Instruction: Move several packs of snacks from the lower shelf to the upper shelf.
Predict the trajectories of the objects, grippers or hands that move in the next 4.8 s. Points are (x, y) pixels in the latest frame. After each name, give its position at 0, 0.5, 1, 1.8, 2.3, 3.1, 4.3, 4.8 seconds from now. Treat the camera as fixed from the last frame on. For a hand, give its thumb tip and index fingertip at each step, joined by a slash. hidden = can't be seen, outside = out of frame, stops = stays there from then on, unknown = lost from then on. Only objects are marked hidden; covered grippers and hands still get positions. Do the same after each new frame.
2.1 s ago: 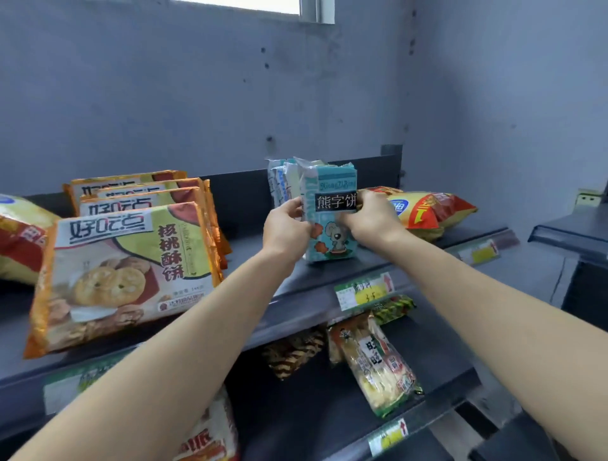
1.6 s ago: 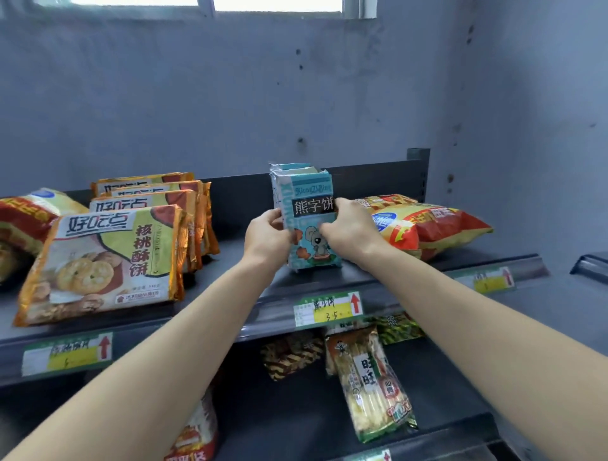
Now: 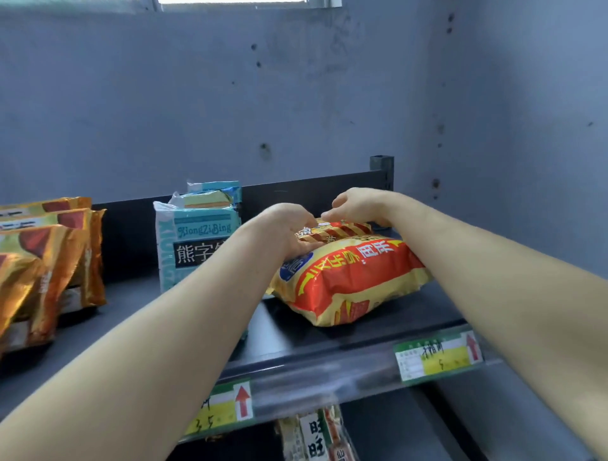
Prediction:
brown striped finger biscuit pack: (333, 230) (339, 227) (347, 195) (354, 192) (366, 192) (357, 197) stops
green striped finger biscuit pack: (371, 370) (371, 370) (371, 370) (371, 370) (371, 370) (371, 370) (368, 359) (378, 389)
right hand: (320, 217)/(331, 209) (324, 224)/(340, 220) (355, 207)/(357, 204) (370, 205)/(366, 199) (393, 174)/(392, 174) (416, 429)/(403, 435) (383, 366)/(380, 347) (374, 381)/(386, 366)

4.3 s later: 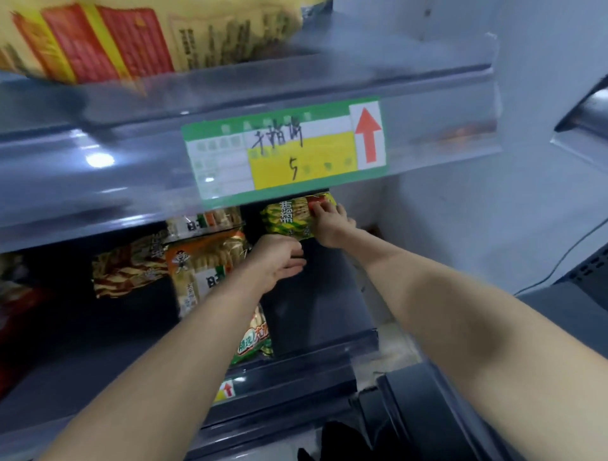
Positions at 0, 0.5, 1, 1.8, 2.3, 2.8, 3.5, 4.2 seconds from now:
green striped finger biscuit pack: (296, 215) (300, 244) (303, 285) hidden hidden outside outside outside
left hand: (298, 248)/(301, 244) (293, 255)/(301, 248) (287, 295)/(288, 293) unknown
right hand: (313, 222)/(314, 203) (299, 237)/(318, 222) (312, 287)/(310, 274) unknown

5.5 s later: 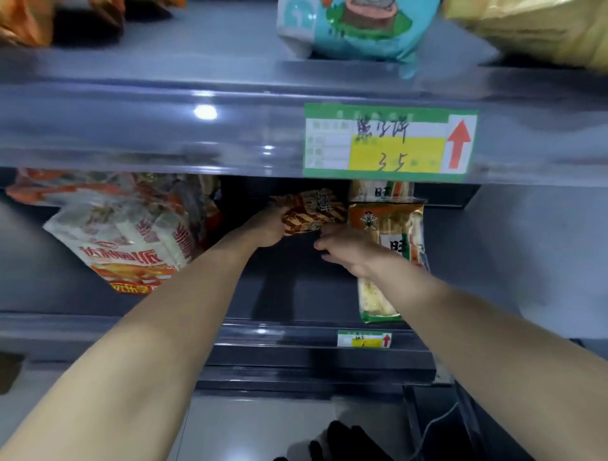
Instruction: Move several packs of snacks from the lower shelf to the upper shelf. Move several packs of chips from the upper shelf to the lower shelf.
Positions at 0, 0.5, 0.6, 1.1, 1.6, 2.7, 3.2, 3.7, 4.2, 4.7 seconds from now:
brown striped finger biscuit pack: (309, 211) (304, 216) (303, 224) (286, 267) (437, 376) outside outside outside outside outside
yellow and red potato chip bag: (532, 29) (532, 29) (532, 29) (532, 29) (532, 29) (532, 29) (532, 29) (532, 29) (532, 29) (492, 18)
left hand: (285, 221)/(297, 211) (283, 212)/(282, 210) (289, 216)/(281, 212) (273, 274)/(266, 258) (392, 375)/(371, 358) outside outside outside outside outside
right hand: (317, 249)/(312, 238) (303, 231)/(302, 221) (310, 231)/(304, 222) (301, 276)/(296, 271) (500, 378)/(512, 377) outside outside outside outside outside

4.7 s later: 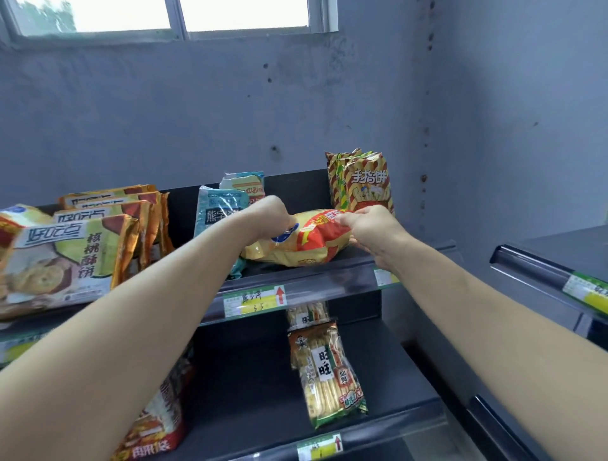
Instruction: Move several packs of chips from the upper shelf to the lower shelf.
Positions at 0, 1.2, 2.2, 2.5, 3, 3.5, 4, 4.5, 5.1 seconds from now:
yellow and red potato chip bag: (304, 238) (312, 318) outside outside outside outside outside outside outside
left hand: (293, 218)/(287, 227) (263, 287)/(333, 231) outside outside outside outside outside outside outside
right hand: (334, 215)/(344, 217) (328, 324)/(291, 262) outside/(91, 430) outside/(29, 431) outside outside outside outside outside/(3, 387)

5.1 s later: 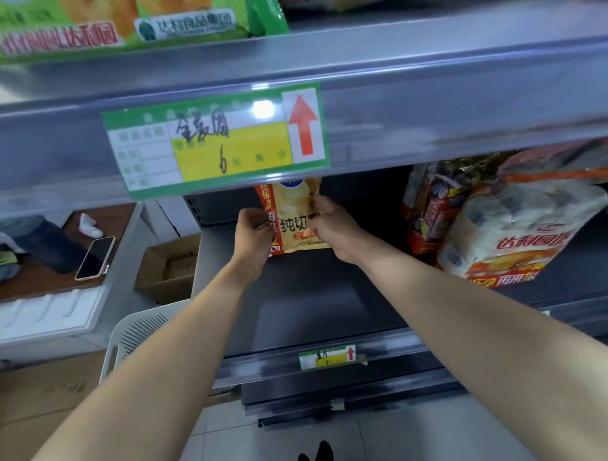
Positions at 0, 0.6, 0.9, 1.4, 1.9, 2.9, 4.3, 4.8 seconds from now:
yellow and red potato chip bag: (294, 214) (292, 208) (299, 217) (363, 233) stops
yellow and red potato chip bag: outside outside outside outside outside outside hidden (503, 403)
left hand: (277, 225)/(269, 217) (271, 227)/(254, 213) (278, 235)/(263, 228) (434, 252)/(460, 209) unknown
right hand: (308, 227)/(300, 201) (315, 236)/(307, 205) (335, 252)/(332, 222) (568, 242)/(516, 206) outside outside unknown

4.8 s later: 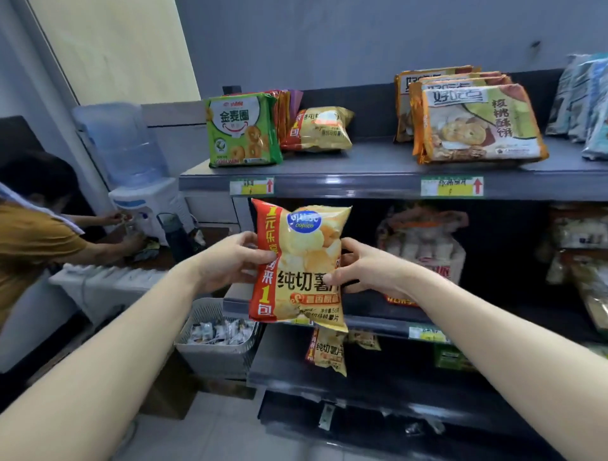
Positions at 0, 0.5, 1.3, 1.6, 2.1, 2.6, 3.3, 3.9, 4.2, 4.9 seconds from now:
yellow and red potato chip bag: (300, 264) (302, 261) (302, 251) (301, 251) (298, 249) (302, 251) (302, 251) (302, 251) (302, 251) hidden
yellow and red potato chip bag: (318, 130) (318, 130) (318, 130) (318, 130) (318, 130) (318, 130) (324, 127) (348, 93) (341, 96) (293, 245)
left hand: (281, 259)/(275, 245) (282, 264)/(276, 253) (289, 252)/(286, 243) (288, 254)/(282, 252) (284, 254)/(276, 252) (316, 171)/(325, 166) (314, 126)/(293, 126) (334, 104)/(323, 105) (325, 106)/(307, 109) (286, 274)/(278, 257)
right hand: (322, 280)/(321, 251) (308, 276)/(314, 257) (303, 256)/(315, 246) (305, 260)/(323, 249) (310, 260)/(319, 251) (341, 171)/(336, 165) (334, 120)/(332, 132) (354, 101)/(360, 105) (347, 113)/(359, 112) (308, 276)/(314, 261)

